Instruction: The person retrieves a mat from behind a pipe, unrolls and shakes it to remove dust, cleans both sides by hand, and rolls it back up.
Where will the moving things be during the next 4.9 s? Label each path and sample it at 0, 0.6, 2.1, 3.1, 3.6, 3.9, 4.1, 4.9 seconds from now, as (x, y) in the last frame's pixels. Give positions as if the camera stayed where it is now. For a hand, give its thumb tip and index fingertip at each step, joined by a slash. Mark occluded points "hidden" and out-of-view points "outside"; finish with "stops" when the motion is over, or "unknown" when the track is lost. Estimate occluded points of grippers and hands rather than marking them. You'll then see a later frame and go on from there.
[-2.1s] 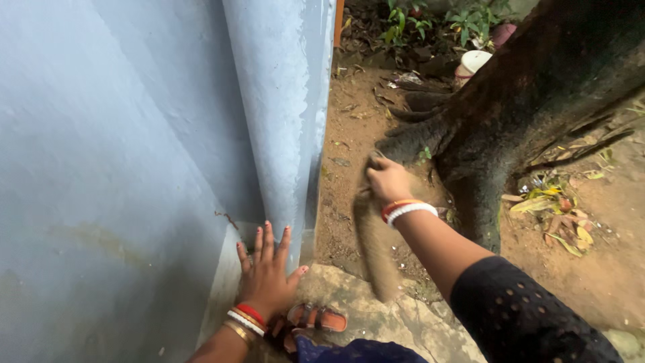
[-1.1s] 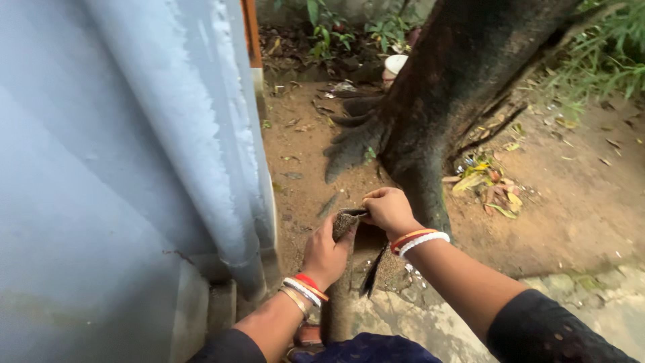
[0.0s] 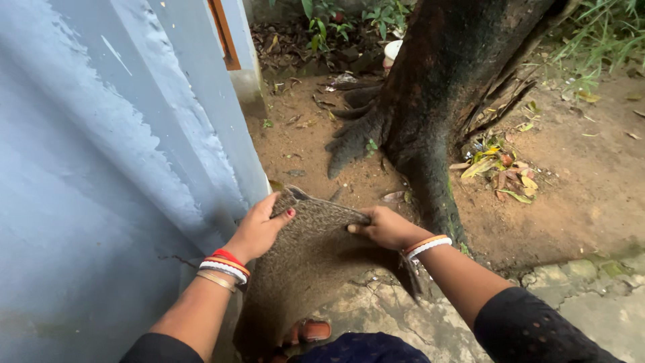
brown speckled mat: (307, 257) (418, 276) (394, 254) (316, 216) (440, 253) (351, 197) (246, 188) (438, 262)
left hand: (294, 209)/(283, 194) (290, 240)/(259, 218) (261, 259)/(232, 228) (234, 270)/(205, 242) (261, 267)/(236, 235) (237, 275)/(207, 244) (225, 275)/(193, 246) (269, 261)/(244, 229)
right hand: (349, 231)/(353, 226) (433, 226)/(444, 230) (403, 193)/(417, 199) (327, 173)/(344, 179) (411, 195)/(422, 200) (316, 165)/(326, 171) (231, 157)/(240, 155) (430, 205)/(437, 209)

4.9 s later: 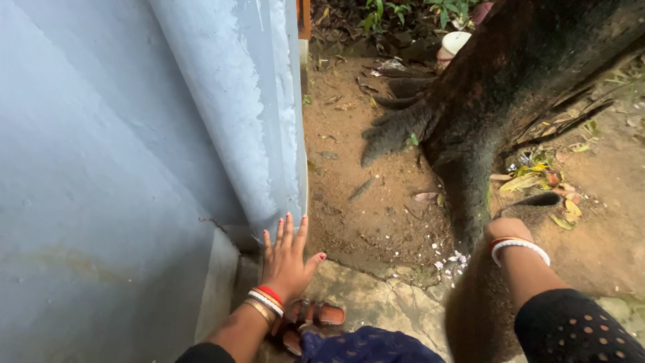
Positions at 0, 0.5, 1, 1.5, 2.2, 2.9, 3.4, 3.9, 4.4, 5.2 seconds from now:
brown speckled mat: (486, 287) (318, 176) (388, 236) (482, 261) (348, 198) (431, 271) (410, 240) (445, 261) (470, 263) (446, 267)
left hand: (322, 254)/(302, 215) (279, 263)/(253, 226) (300, 256)/(278, 218) (306, 254)/(285, 216) (281, 256)/(262, 229) (437, 253)/(399, 204) (400, 217)/(389, 206) (424, 215)/(420, 207) (449, 222)/(441, 214) (432, 228)/(421, 220)
right hand: (491, 226)/(495, 232) (313, 145)/(319, 149) (419, 198)/(433, 204) (458, 216)/(465, 222) (356, 154)/(363, 153) (405, 224)/(411, 216) (520, 214)/(521, 219) (494, 234)/(496, 224) (516, 227)/(510, 232) (573, 216)/(562, 214)

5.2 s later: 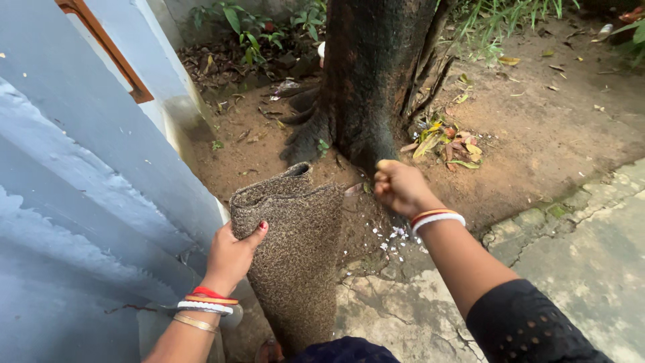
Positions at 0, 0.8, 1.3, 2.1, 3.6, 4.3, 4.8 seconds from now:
brown speckled mat: (294, 252) (288, 261) (276, 268) (272, 269) (255, 282) (264, 282) (265, 285)
left hand: (265, 225)/(261, 221) (257, 236)/(254, 231) (251, 240)/(245, 234) (243, 243)/(238, 238) (237, 256)/(230, 253) (242, 259)/(234, 256) (243, 263)/(237, 259)
right hand: (385, 164)/(380, 165) (412, 191)/(416, 201) (370, 180)/(373, 199) (369, 200)/(375, 213) (294, 237)/(304, 228) (298, 201)/(315, 208) (368, 171)/(371, 178)

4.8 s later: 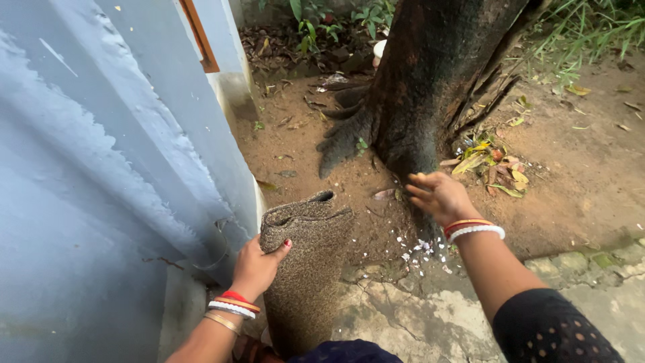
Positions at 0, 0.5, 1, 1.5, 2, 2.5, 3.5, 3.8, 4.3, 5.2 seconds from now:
brown speckled mat: (305, 267) (310, 264) (312, 266) (304, 268) (304, 265) (311, 260) (301, 257) (305, 256) (308, 256) (302, 247)
left hand: (289, 242)/(282, 236) (293, 238)/(286, 231) (295, 239)/(286, 231) (286, 243)/(279, 236) (285, 243)/(278, 238) (292, 236)/(285, 231) (280, 231)/(271, 228) (285, 231)/(277, 228) (288, 227)/(281, 221) (281, 225)/(273, 220)
right hand: (424, 174)/(427, 182) (359, 214)/(368, 225) (363, 177)/(363, 193) (416, 193)/(420, 200) (408, 207)/(422, 198) (364, 208)/(365, 211) (392, 189)/(393, 196) (361, 220)/(363, 228) (372, 191)/(369, 205) (441, 185)/(453, 176)

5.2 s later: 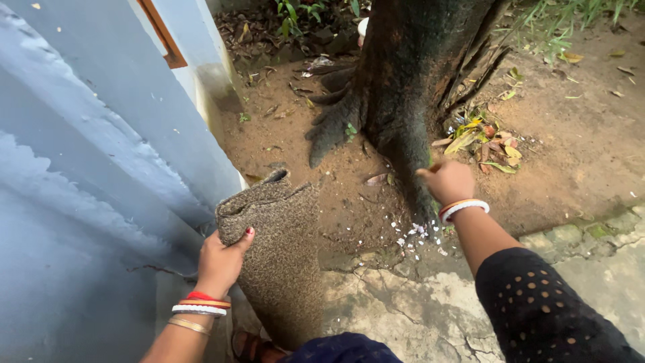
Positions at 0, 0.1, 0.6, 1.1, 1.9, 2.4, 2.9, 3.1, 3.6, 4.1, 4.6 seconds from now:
brown speckled mat: (276, 252) (280, 248) (309, 232) (307, 226) (301, 229) (301, 231) (294, 234) (292, 235) (290, 234) (285, 232) (273, 241)
left hand: (251, 231)/(244, 226) (254, 226)/(248, 222) (273, 206)/(270, 201) (268, 194)/(265, 190) (264, 199)/(261, 195) (263, 202)/(262, 196) (256, 205)/(256, 199) (254, 206)/(252, 201) (256, 207)/(256, 202) (250, 205)/(249, 201) (239, 217)/(237, 214)
right hand: (421, 175)/(433, 165) (403, 192)/(415, 168) (350, 227)/(351, 210) (374, 199)/(375, 201) (380, 197)/(394, 183) (349, 225)/(350, 226) (364, 206)/(362, 208) (350, 210)/(351, 215) (327, 240)/(331, 233) (338, 215)/(337, 220) (437, 159)/(435, 165)

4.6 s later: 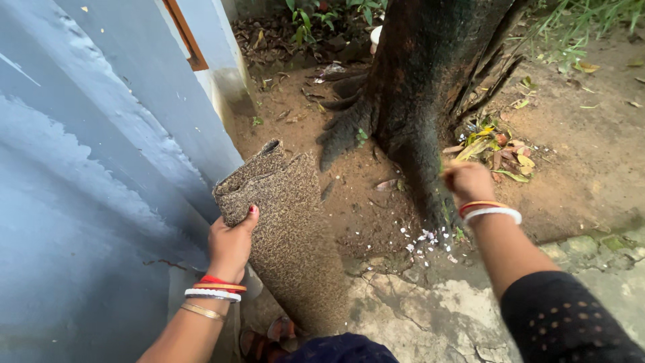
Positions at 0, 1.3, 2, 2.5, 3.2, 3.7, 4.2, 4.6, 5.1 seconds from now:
brown speckled mat: (287, 234) (306, 236) (296, 237) (292, 241) (285, 242) (266, 240) (279, 231) (284, 213) (311, 240)
left hand: (255, 210)/(252, 207) (279, 208)/(277, 205) (261, 213)/(261, 208) (266, 215)/(262, 210) (252, 215)/(246, 210) (232, 207)/(231, 216) (235, 190)/(236, 197) (254, 174)/(257, 182) (274, 184)/(233, 178)
right hand: (449, 160)/(447, 166) (337, 215)/(340, 209) (366, 209)/(370, 213) (393, 173)/(393, 181) (439, 178)/(430, 180) (451, 186)/(460, 185) (364, 224)/(374, 224) (316, 273)/(342, 220) (341, 239)/(343, 229)

